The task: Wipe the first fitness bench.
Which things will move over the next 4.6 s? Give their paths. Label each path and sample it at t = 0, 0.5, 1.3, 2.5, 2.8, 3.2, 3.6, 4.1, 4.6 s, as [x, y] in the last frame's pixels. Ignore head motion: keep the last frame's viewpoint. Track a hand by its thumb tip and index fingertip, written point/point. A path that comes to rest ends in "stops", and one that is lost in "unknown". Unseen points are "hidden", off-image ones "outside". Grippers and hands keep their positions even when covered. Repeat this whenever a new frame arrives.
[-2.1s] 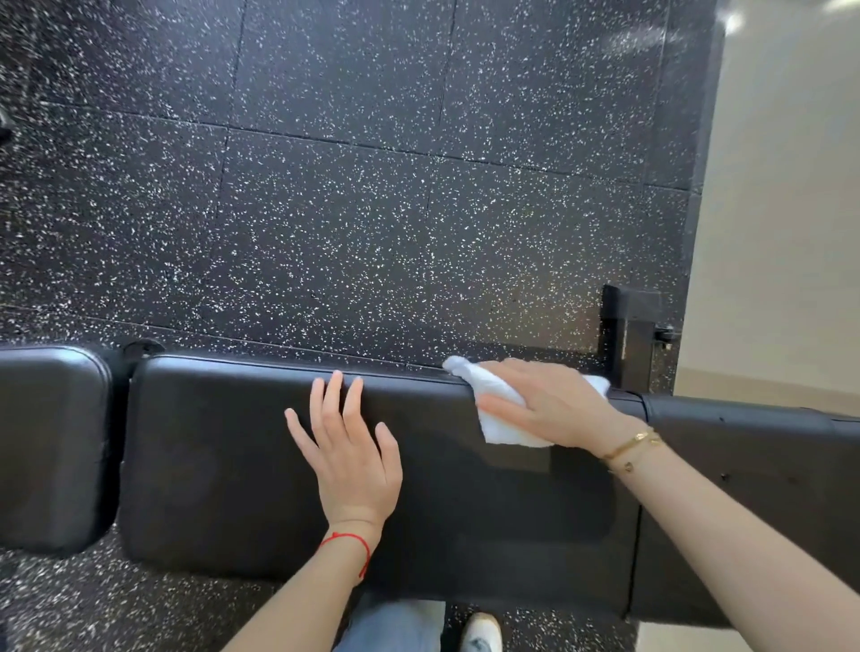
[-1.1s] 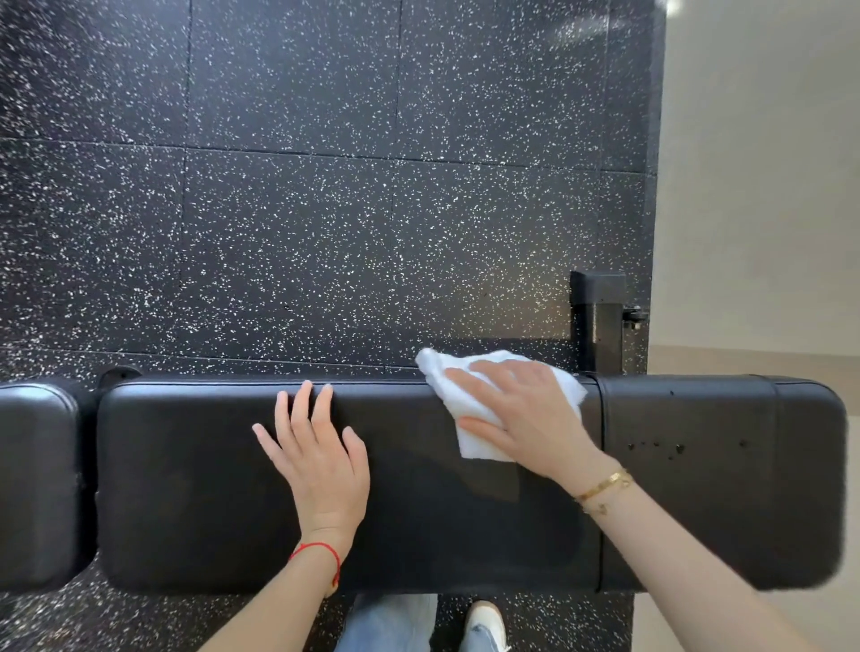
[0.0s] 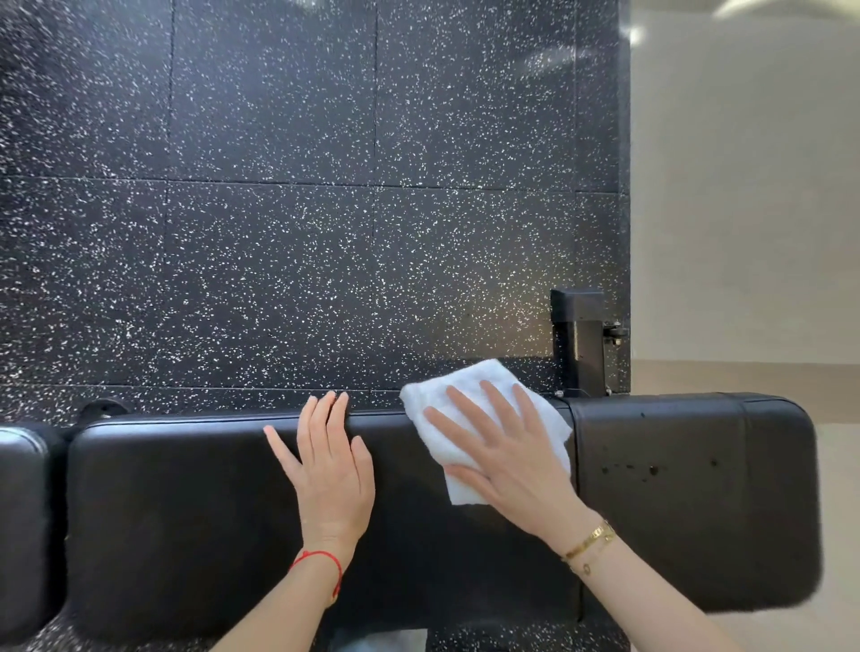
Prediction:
white cleaning cloth: [486, 428] [493, 446] [495, 544] [586, 550] [648, 573] [612, 558] [620, 492] [667, 551] [738, 579]
left hand: [350, 440]/[339, 400] [370, 503]/[356, 455] [377, 521]/[366, 485] [431, 562]/[414, 524] [494, 533]/[483, 492] stops
right hand: [450, 458]/[438, 405] [448, 463]/[442, 414] [454, 585]/[432, 525] [539, 563]/[537, 515] [611, 585]/[604, 525] [576, 574]/[559, 523] [576, 505]/[567, 459] [618, 561]/[626, 508] [701, 580]/[701, 527]

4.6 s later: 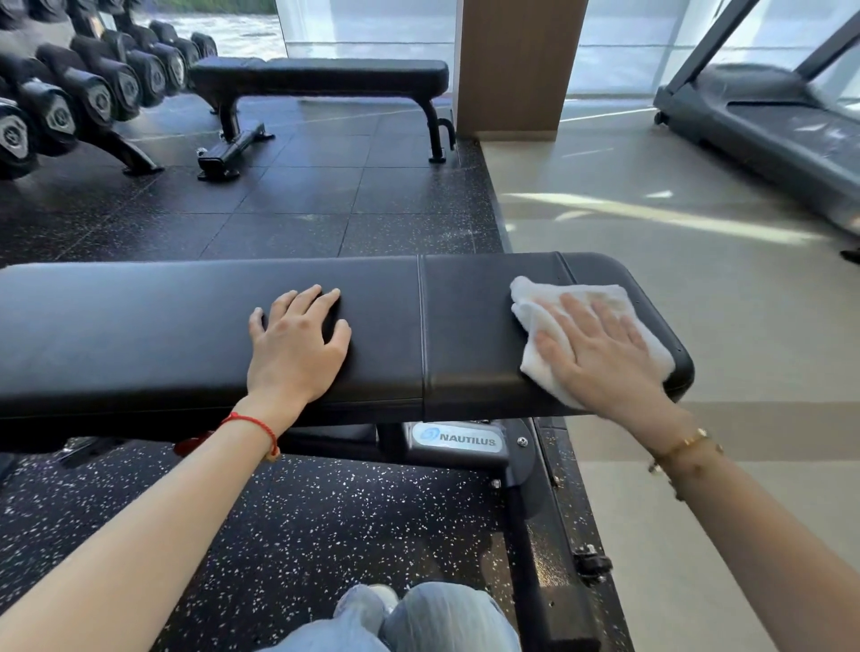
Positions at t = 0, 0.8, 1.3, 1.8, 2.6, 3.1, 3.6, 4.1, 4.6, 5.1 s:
white cleaning cloth: [589, 340] [591, 311] [471, 272] [453, 265] [483, 258] [531, 254] [552, 259] [606, 291] [587, 275] [633, 326]
left hand: [339, 319]/[333, 290] [346, 308]/[336, 294] [384, 269]/[374, 256] [384, 277]/[372, 261] [381, 283]/[368, 270] [382, 283]/[368, 272] [409, 281]/[399, 265] [471, 314]/[460, 285] [485, 325]/[469, 295] [482, 320]/[468, 286]
right hand: [545, 333]/[537, 303] [543, 306]/[547, 281] [435, 261]/[434, 252] [416, 250]/[420, 266] [449, 244]/[452, 272] [492, 245]/[496, 272] [519, 252]/[522, 268] [580, 310]/[569, 285] [552, 281]/[546, 254] [596, 334]/[583, 294]

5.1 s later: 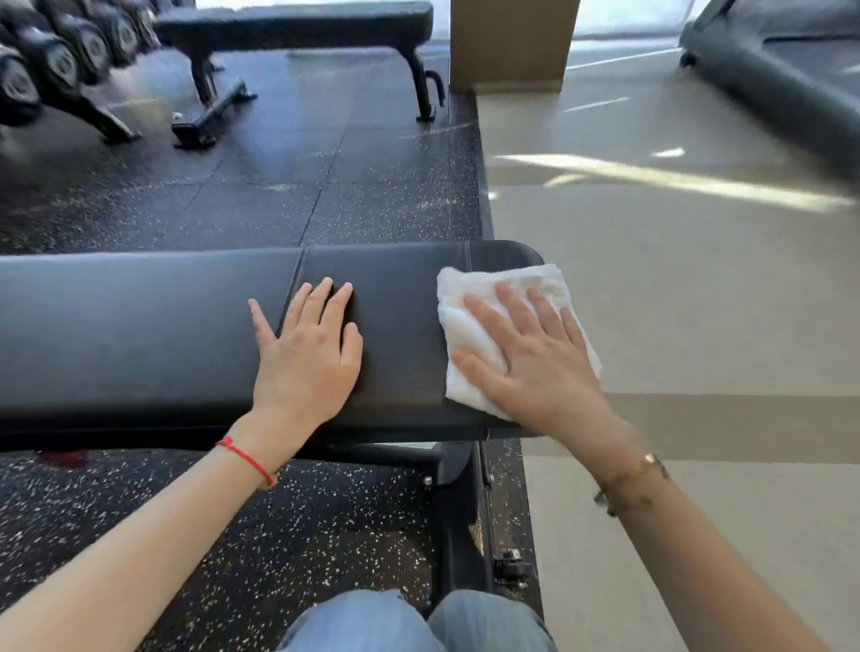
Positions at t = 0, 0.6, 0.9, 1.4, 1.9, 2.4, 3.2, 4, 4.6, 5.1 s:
white cleaning cloth: [516, 336] [535, 331] [538, 284] [526, 273] [524, 303] [516, 382] [374, 368] [273, 361] [272, 371] [288, 346]
left hand: [349, 325]/[344, 283] [429, 330]/[426, 290] [429, 330]/[428, 294] [433, 334]/[426, 295] [431, 331]/[424, 294] [409, 323]/[416, 289] [254, 338]/[279, 306] [118, 328]/[137, 296] stops
right hand: [462, 348]/[470, 294] [520, 332]/[557, 292] [528, 283]/[529, 264] [516, 290]/[530, 253] [504, 315]/[528, 265] [483, 446]/[475, 368] [323, 444]/[314, 351] [231, 441]/[239, 345] [211, 417]/[247, 341] [233, 367]/[250, 312]

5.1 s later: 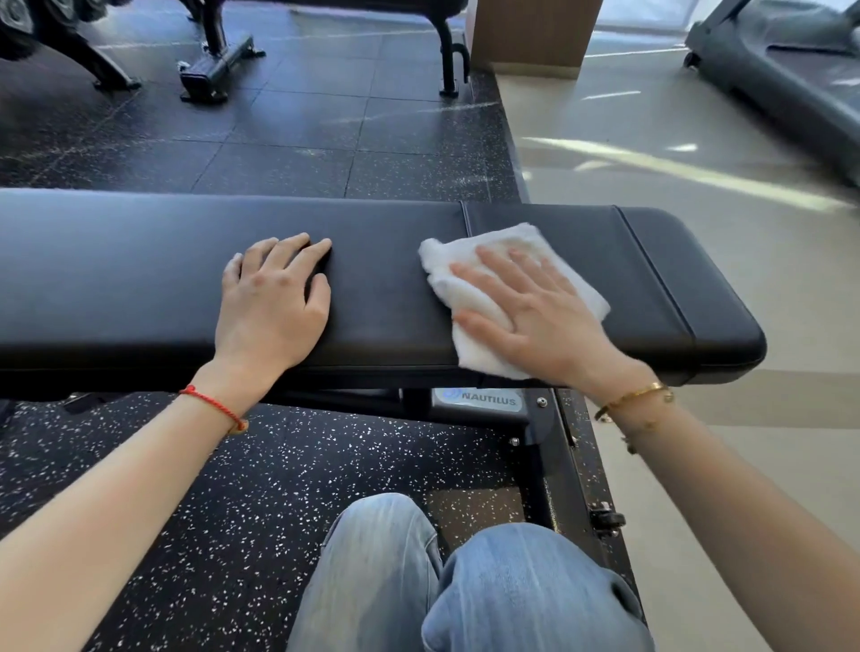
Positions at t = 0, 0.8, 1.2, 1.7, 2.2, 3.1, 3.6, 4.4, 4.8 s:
white cleaning cloth: [508, 296] [477, 291] [537, 322] [621, 328] [674, 302] [477, 274] [410, 243] [429, 294] [443, 242]
left hand: [314, 273]/[321, 241] [319, 275]/[322, 240] [366, 270]/[373, 246] [443, 270]/[442, 247] [467, 271]/[462, 243] [344, 277]/[336, 248] [298, 276]/[281, 245] stops
right hand: [460, 314]/[454, 263] [421, 298]/[418, 258] [482, 391]/[491, 310] [563, 345]/[568, 303] [622, 284]/[610, 258] [432, 283]/[411, 249] [361, 248]/[354, 213] [380, 308]/[365, 264] [393, 242]/[389, 213]

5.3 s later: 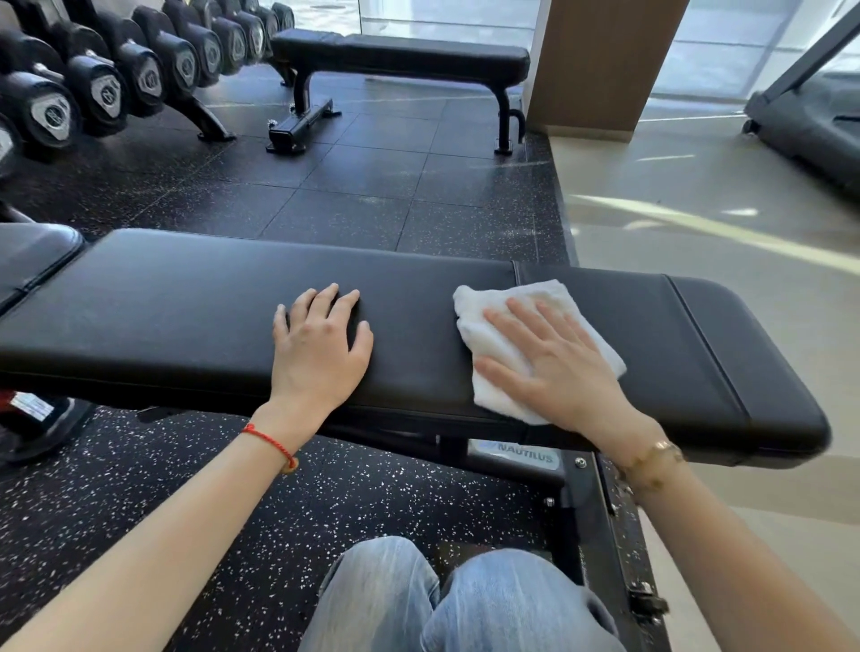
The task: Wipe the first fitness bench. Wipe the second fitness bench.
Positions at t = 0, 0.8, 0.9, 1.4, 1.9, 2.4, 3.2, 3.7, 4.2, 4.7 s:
white cleaning cloth: [532, 348] [539, 208] [613, 86] hidden hidden outside outside outside outside outside
left hand: [360, 323]/[350, 291] [318, 181]/[330, 162] [276, 24]/[299, 25] unknown
right hand: [481, 360]/[486, 309] [528, 200]/[507, 189] [594, 72]/[559, 66] unknown

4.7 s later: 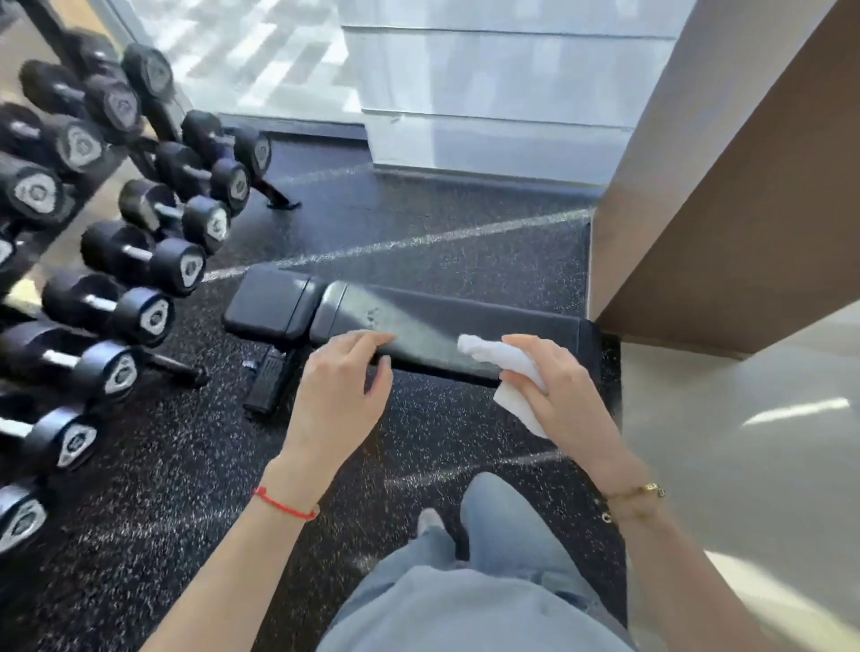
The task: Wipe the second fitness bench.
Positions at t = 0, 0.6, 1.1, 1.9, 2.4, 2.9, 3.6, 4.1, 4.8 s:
white cleaning cloth: [513, 372] [508, 271] [488, 325] [477, 336] [478, 346] [478, 341] [501, 343] [498, 352] [509, 347]
left hand: [381, 362]/[386, 339] [434, 266]/[439, 255] [445, 319]/[447, 311] [436, 331]/[437, 318] [436, 331]/[437, 318] [436, 332]/[437, 318] [436, 332]/[437, 319] [436, 332]/[437, 319] [448, 331]/[451, 318]
right hand: [506, 374]/[505, 343] [498, 267]/[498, 255] [477, 325]/[481, 315] [461, 341]/[464, 321] [462, 351]/[463, 333] [462, 344]/[462, 326] [484, 344]/[488, 325] [482, 351]/[486, 335] [490, 345]/[498, 328]

